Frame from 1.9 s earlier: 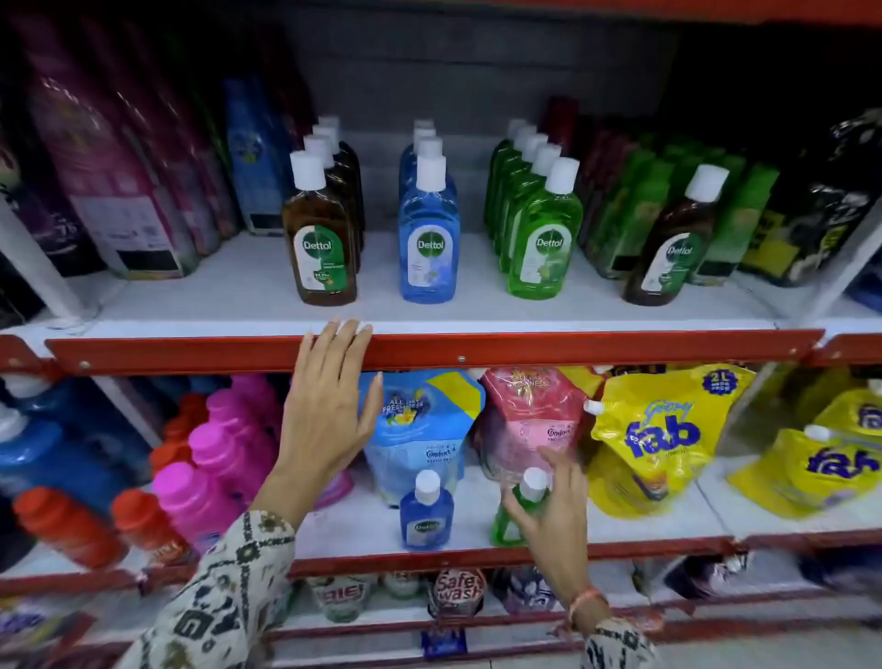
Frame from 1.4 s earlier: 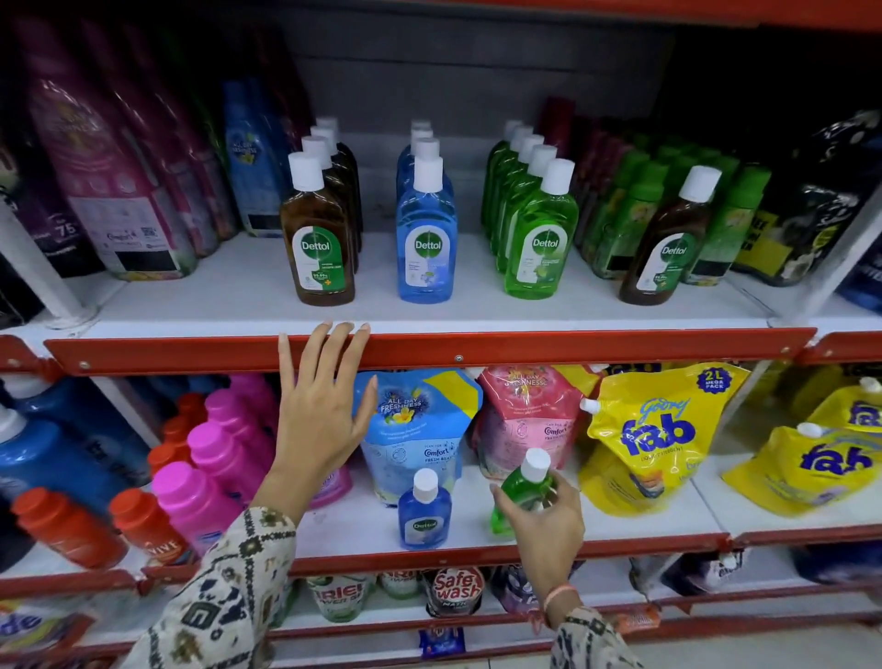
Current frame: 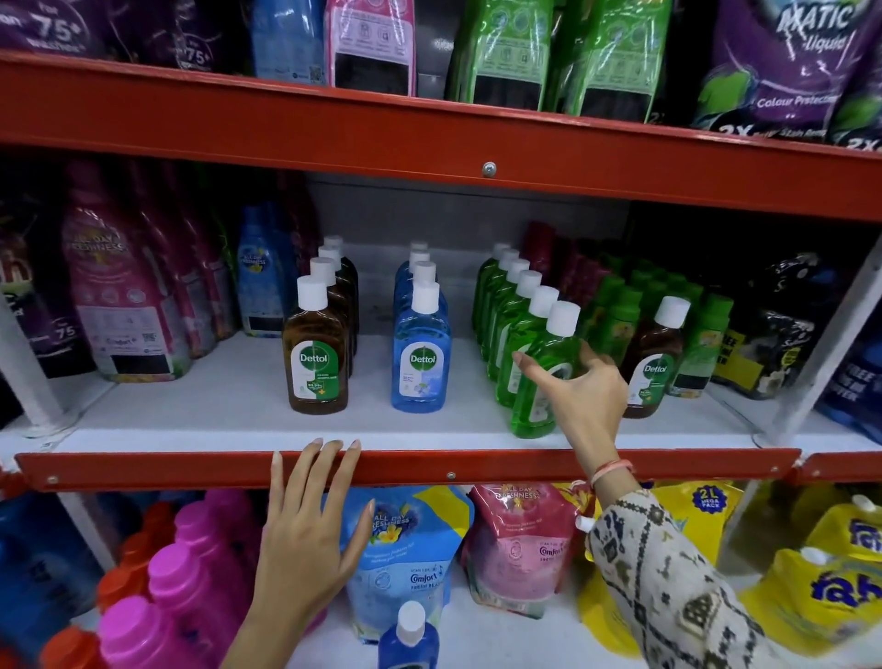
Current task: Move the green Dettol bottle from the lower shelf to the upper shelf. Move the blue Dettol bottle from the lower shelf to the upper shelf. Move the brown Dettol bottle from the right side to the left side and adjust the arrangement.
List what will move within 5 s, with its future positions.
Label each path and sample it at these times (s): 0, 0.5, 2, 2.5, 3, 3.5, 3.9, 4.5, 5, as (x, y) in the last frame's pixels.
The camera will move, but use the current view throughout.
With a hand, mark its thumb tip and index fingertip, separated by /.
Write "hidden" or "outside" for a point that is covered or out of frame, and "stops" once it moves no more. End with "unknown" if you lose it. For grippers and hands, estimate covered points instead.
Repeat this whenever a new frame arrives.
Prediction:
blue Dettol bottle: (409, 644) (409, 644) (459, 513) (442, 369) (431, 377) stops
brown Dettol bottle: (652, 364) (652, 364) (652, 364) (652, 364) (652, 364) (652, 364) (650, 362) (652, 359) (455, 348)
left hand: (369, 493)/(349, 443) (366, 495)/(347, 442) (359, 493)/(347, 441) (359, 499)/(349, 443) (358, 500)/(351, 444) (317, 483)/(299, 423) (306, 475)/(279, 426) (305, 478)/(280, 432) (285, 476)/(259, 423)
right hand: (517, 349)/(552, 350) (530, 367)/(593, 343) (415, 539)/(474, 483) (409, 363)/(476, 328) (400, 370)/(443, 359) (506, 373)/(528, 353) (616, 384)/(685, 377) (615, 367)/(670, 372) (405, 376)/(481, 344)

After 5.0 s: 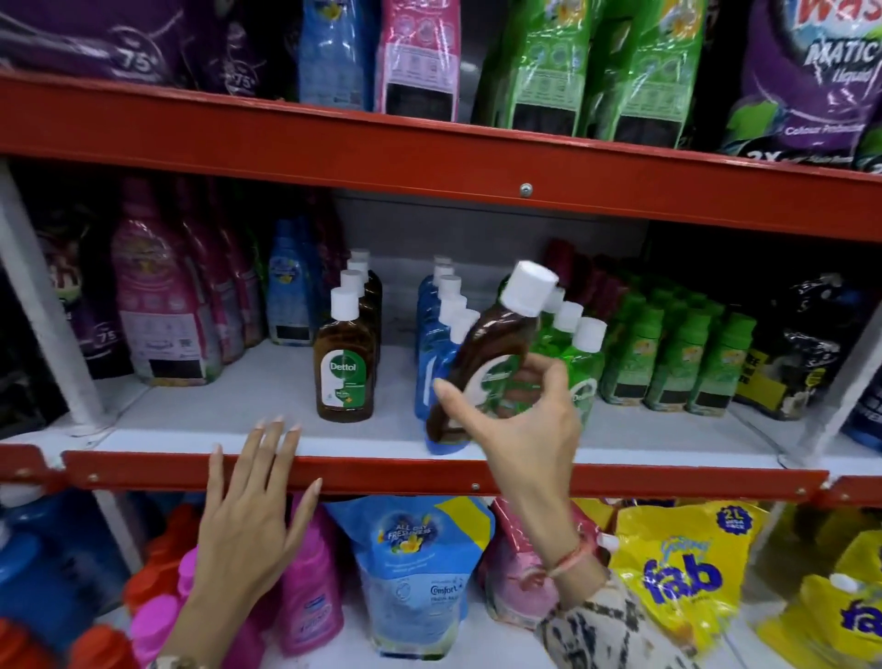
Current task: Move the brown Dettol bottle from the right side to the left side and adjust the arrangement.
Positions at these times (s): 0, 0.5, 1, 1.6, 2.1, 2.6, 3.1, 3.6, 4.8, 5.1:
brown Dettol bottle: (487, 360) (337, 385) stops
left hand: (314, 481)/(290, 428) (293, 491)/(274, 435) (286, 458)/(280, 413) (286, 415)/(304, 382) (277, 388)/(305, 367) (289, 390)/(316, 374) (272, 415)/(269, 380) (443, 412)/(434, 381) (441, 390)/(419, 368) (537, 414)/(523, 396)
right hand: (440, 385)/(512, 356) (295, 400)/(369, 381) (288, 401)/(372, 381) (333, 401)/(369, 393) (355, 434)/(357, 421) (358, 433)/(361, 415) (408, 415)/(404, 397) (464, 417)/(475, 385) (515, 410)/(508, 402) (580, 413)/(594, 394)

